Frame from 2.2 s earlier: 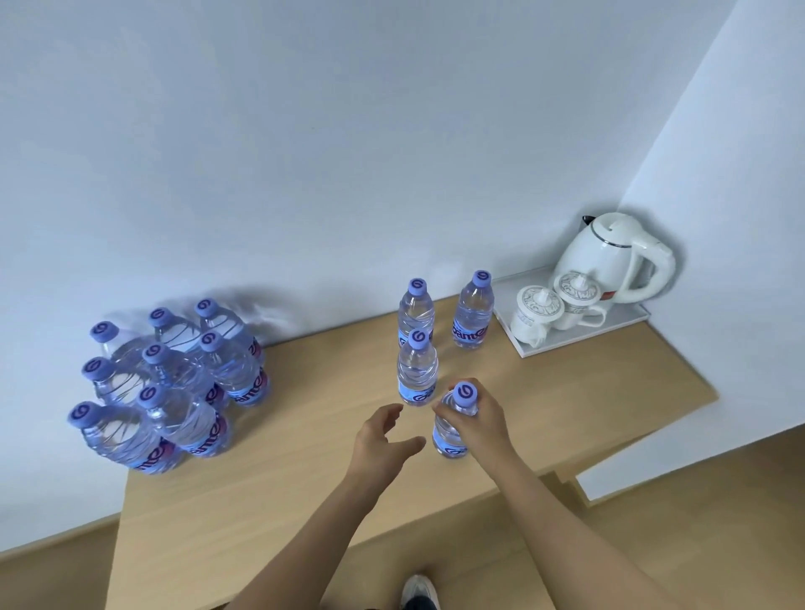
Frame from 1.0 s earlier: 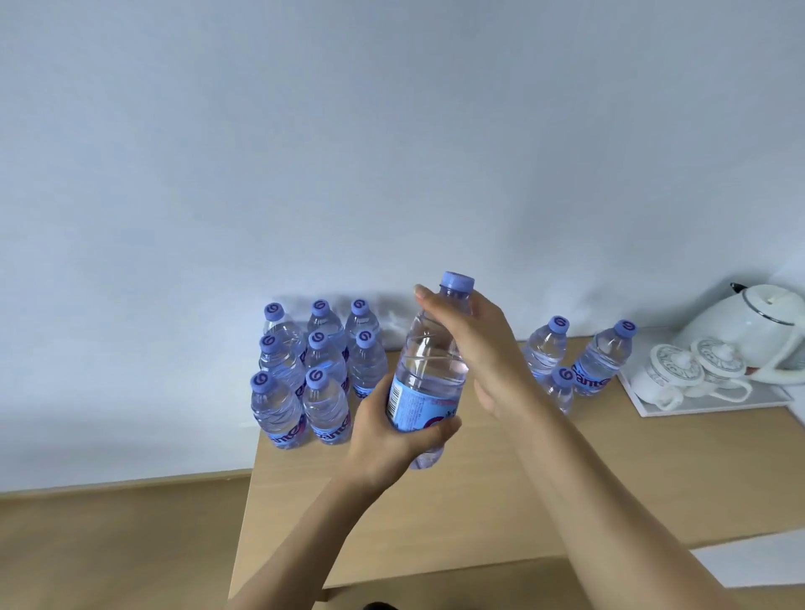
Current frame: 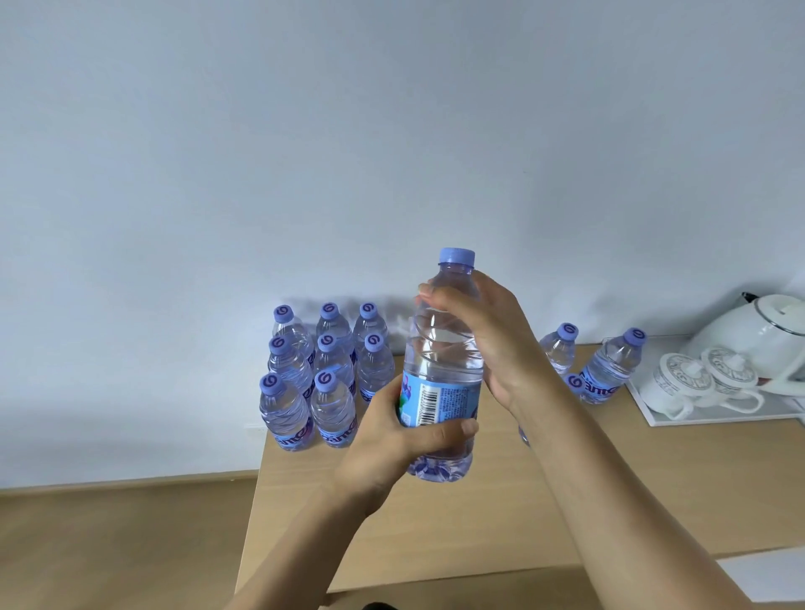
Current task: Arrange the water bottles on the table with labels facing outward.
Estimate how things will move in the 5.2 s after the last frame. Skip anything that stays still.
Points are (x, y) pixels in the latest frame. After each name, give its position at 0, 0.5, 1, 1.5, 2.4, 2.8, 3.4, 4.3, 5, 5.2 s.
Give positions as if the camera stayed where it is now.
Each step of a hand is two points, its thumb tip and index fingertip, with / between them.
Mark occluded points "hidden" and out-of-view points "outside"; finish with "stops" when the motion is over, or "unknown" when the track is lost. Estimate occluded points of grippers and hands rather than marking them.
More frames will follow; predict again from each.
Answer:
clear water bottle with blue cap and label: (444, 365) (443, 358) (436, 345) (437, 338) (437, 335) (434, 340) (431, 347) (406, 407) (404, 426) (401, 438)
left hand: (473, 431)/(454, 399) (469, 442)/(452, 397) (463, 422)/(437, 374) (458, 429)/(453, 379) (475, 429)/(442, 376) (464, 430)/(444, 387) (459, 452)/(445, 401) (441, 474)/(416, 442) (426, 495)/(408, 446) (416, 506)/(400, 458)
right hand: (419, 293)/(427, 293) (424, 297)/(433, 285) (405, 285)/(432, 267) (429, 290)/(431, 261) (410, 296)/(426, 260) (416, 286)/(425, 259) (403, 306)/(411, 261) (391, 374)/(389, 356) (398, 409)/(395, 387) (397, 433)/(399, 412)

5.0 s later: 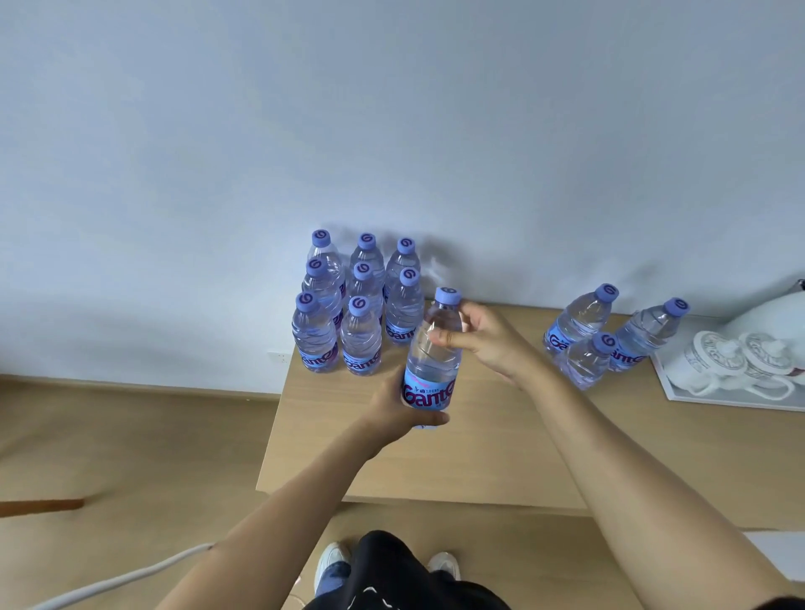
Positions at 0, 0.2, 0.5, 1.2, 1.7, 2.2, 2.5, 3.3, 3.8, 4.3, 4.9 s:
clear water bottle with blue cap and label: (434, 356) (427, 369) (419, 380) (416, 341) stops
clear water bottle with blue cap and label: (584, 363) (584, 363) (584, 363) (584, 363) (584, 363) (584, 363) (584, 363) (579, 366) (550, 343) (509, 320) (523, 308)
left hand: (447, 421)/(434, 377) (434, 432)/(422, 389) (422, 430)/(409, 388) (422, 375)/(407, 349) (423, 370)/(404, 344) (479, 394)/(451, 367) (546, 381)/(519, 348) (538, 417)/(506, 372) (550, 402)/(526, 353) (522, 378)/(497, 343) (538, 386)/(512, 355)
right hand: (431, 338)/(429, 319) (425, 363)/(428, 344) (415, 382)/(417, 355) (413, 347)/(414, 311) (411, 344)/(417, 310) (475, 330)/(501, 285) (564, 312)/(586, 282) (554, 345)/(563, 341) (531, 295)/(535, 302) (487, 258)/(499, 269) (506, 263)/(510, 251)

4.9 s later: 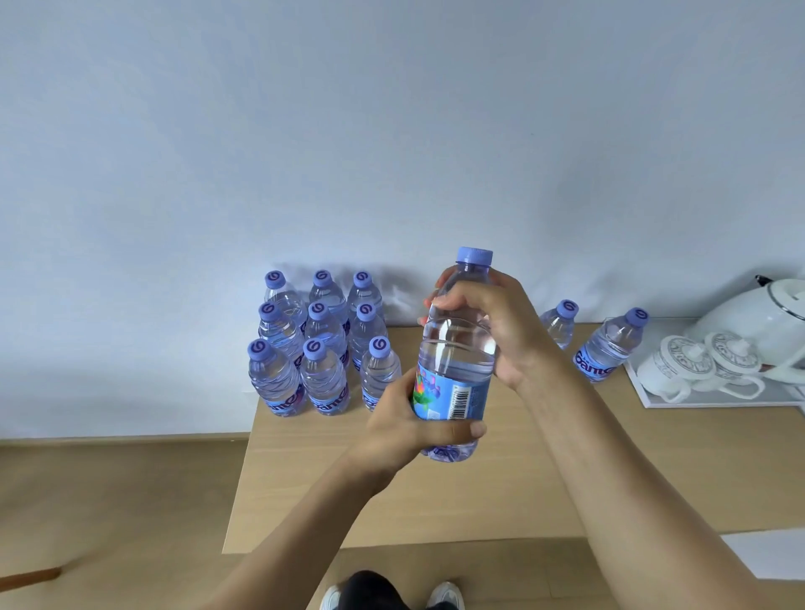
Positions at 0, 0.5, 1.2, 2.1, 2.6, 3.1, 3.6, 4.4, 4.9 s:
clear water bottle with blue cap and label: (457, 355) (445, 343) (441, 301) (426, 286) (442, 286) (436, 288) (422, 306) (294, 358) (257, 408)
left hand: (483, 433)/(462, 395) (485, 419)/(451, 375) (467, 384)/(437, 345) (449, 378)/(420, 332) (462, 400)/(438, 335) (455, 390)/(419, 325) (444, 422)/(417, 344) (325, 441)/(311, 388) (278, 464)/(268, 416)
right hand: (437, 308)/(441, 295) (412, 302)/(436, 284) (407, 254)/(436, 235) (392, 241)/(422, 215) (432, 258)/(432, 211) (401, 241)/(431, 220) (399, 279)/(408, 244) (273, 306)/(277, 303) (238, 392)/(244, 376)

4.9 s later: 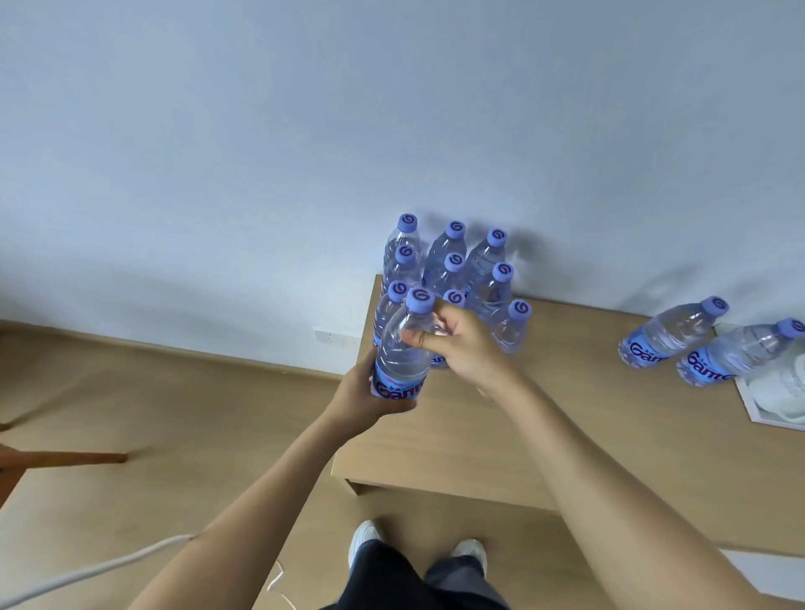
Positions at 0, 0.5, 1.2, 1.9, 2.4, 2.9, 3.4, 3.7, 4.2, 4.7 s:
clear water bottle with blue cap and label: (404, 348) (383, 385) (387, 360) stops
clear water bottle with blue cap and label: (669, 333) (669, 333) (669, 333) (669, 333) (669, 333) (669, 333) (666, 332) (656, 332) (658, 310) (648, 304)
left hand: (414, 406)/(402, 358) (392, 425)/(380, 377) (396, 398)/(384, 361) (462, 428)/(441, 405) (599, 410)/(575, 382) (655, 375)/(627, 351) (624, 371)/(597, 349) (634, 371)/(602, 340) (709, 362)/(674, 324) (705, 354)/(663, 319)
right hand: (402, 330)/(402, 314) (376, 387)/(382, 356) (378, 362)/(389, 328) (469, 377)/(487, 350) (655, 363)/(675, 349) (693, 321)/(715, 306) (663, 313)/(686, 309) (657, 305)/(670, 302) (685, 220)/(677, 251) (668, 222)/(678, 236)

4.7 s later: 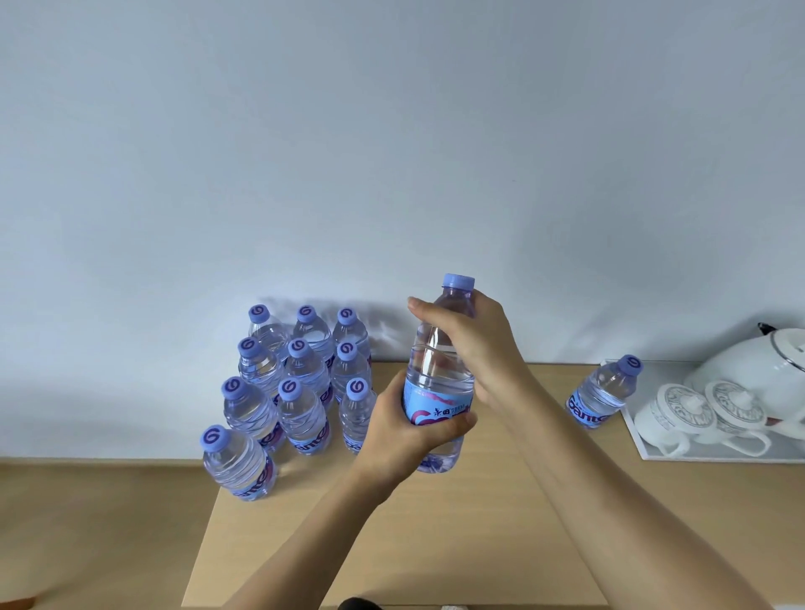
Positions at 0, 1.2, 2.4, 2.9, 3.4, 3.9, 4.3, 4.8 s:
clear water bottle with blue cap and label: (441, 374) (426, 368) (419, 339) (420, 340) (425, 342) (425, 335) (430, 326) (423, 326)
left hand: (471, 424)/(447, 389) (458, 428)/(436, 384) (434, 401)/(435, 374) (447, 399)/(423, 362) (443, 420)/(437, 383) (452, 407)/(424, 364) (451, 413)/(433, 374) (449, 400)/(423, 368)
right hand: (411, 303)/(432, 312) (394, 311)/(408, 301) (401, 286)/(401, 264) (386, 286)/(411, 278) (406, 297)/(409, 273) (395, 292)/(418, 281) (408, 292)/(417, 268) (396, 278)/(413, 268)

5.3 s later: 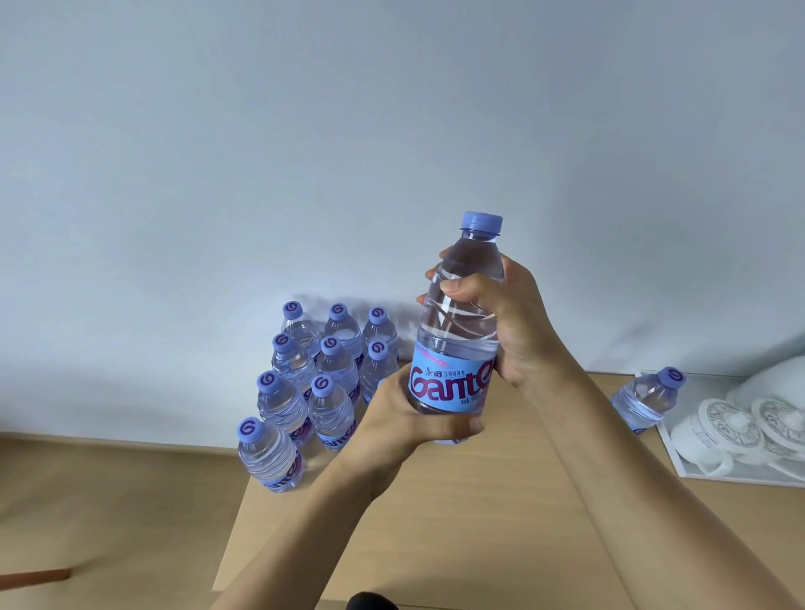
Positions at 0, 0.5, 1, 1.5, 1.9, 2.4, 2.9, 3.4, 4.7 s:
clear water bottle with blue cap and label: (459, 327) (422, 346) (351, 386) (319, 464) (305, 492) (308, 473) (315, 451) (316, 455) (352, 447)
left hand: (483, 431)/(470, 386) (450, 442)/(440, 406) (392, 465)/(381, 428) (346, 530)/(338, 480) (338, 536)/(323, 480) (337, 514)/(324, 472) (335, 491)/(325, 454) (339, 504)/(318, 474) (575, 429)/(557, 409)
right hand: (443, 291)/(440, 271) (412, 308)/(406, 284) (353, 344)/(353, 327) (322, 451)/(330, 423) (306, 498)/(315, 461) (306, 486)/(312, 443) (311, 469)/(319, 423) (312, 476)/(331, 415) (638, 381)/(673, 371)

